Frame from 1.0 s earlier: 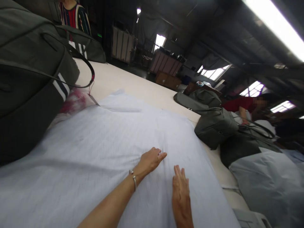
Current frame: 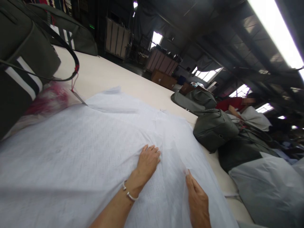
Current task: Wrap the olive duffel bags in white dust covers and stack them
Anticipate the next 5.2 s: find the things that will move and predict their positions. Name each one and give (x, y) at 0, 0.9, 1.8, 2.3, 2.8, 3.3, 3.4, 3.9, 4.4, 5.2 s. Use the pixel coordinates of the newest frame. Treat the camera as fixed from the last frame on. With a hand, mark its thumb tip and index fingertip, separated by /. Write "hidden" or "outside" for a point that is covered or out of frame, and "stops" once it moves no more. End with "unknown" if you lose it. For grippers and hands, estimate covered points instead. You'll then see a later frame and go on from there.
wide white dust cover sheet: (102, 161) (98, 162) (99, 161) (101, 162) (99, 162) (99, 162) (99, 162) (92, 164) stops
narrow white dust cover sheet: (197, 168) (191, 171) (191, 173) (193, 174) (190, 174) (191, 175) (190, 176) (193, 200) stops
left hand: (159, 159)/(161, 154) (163, 153)/(164, 140) (153, 152)/(158, 146) (157, 151)/(163, 145) (157, 153)/(161, 145) (155, 153)/(160, 144) (155, 153)/(160, 145) (156, 153)/(159, 149) stops
right hand: (186, 176)/(186, 170) (161, 165)/(162, 158) (161, 153)/(159, 145) (157, 154)/(157, 144) (160, 150)/(157, 142) (160, 148)/(158, 143) (161, 147)/(159, 141) (202, 187)/(198, 181) outside outside

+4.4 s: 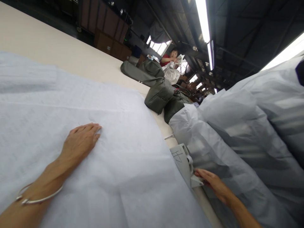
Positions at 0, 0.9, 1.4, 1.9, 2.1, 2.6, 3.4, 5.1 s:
piece of clear tape: hidden (202, 183) (178, 175) (136, 162) (52, 129) (68, 120) (86, 120) (73, 125)
left hand: (96, 132)/(99, 126) (96, 133)/(99, 127) (95, 135)/(101, 131) (94, 135)/(101, 132) (96, 135)/(101, 131) (96, 135)/(101, 132) (96, 134)/(101, 133) outside/(87, 202)
right hand: (200, 171)/(195, 171) (205, 185)/(209, 192) unknown

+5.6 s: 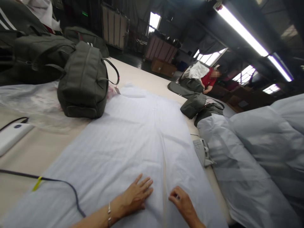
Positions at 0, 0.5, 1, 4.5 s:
wide white dust cover sheet: (116, 158) (115, 160) (118, 155) (134, 138)
narrow white dust cover sheet: (185, 161) (175, 156) (173, 154) (180, 155)
left hand: (144, 211)/(154, 192) (145, 203)/(150, 194) (147, 184)/(151, 170) (151, 181)/(155, 176)
right hand: (171, 198)/(172, 201) (156, 202)/(155, 201) (154, 195)/(153, 195) (154, 131)/(156, 125)

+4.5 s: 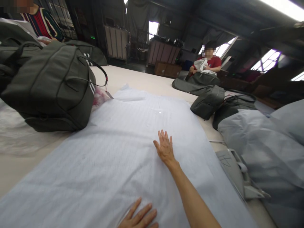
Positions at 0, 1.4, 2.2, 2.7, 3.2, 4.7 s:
piece of clear tape: hidden hidden (262, 194) (215, 172) (153, 148) hidden
left hand: outside/(157, 223) outside/(160, 226) outside/(161, 227) outside outside outside
right hand: (154, 141)/(158, 131) (253, 177)/(253, 182) (262, 191)/(263, 198) (220, 173)/(217, 172) (155, 149)/(155, 147) outside

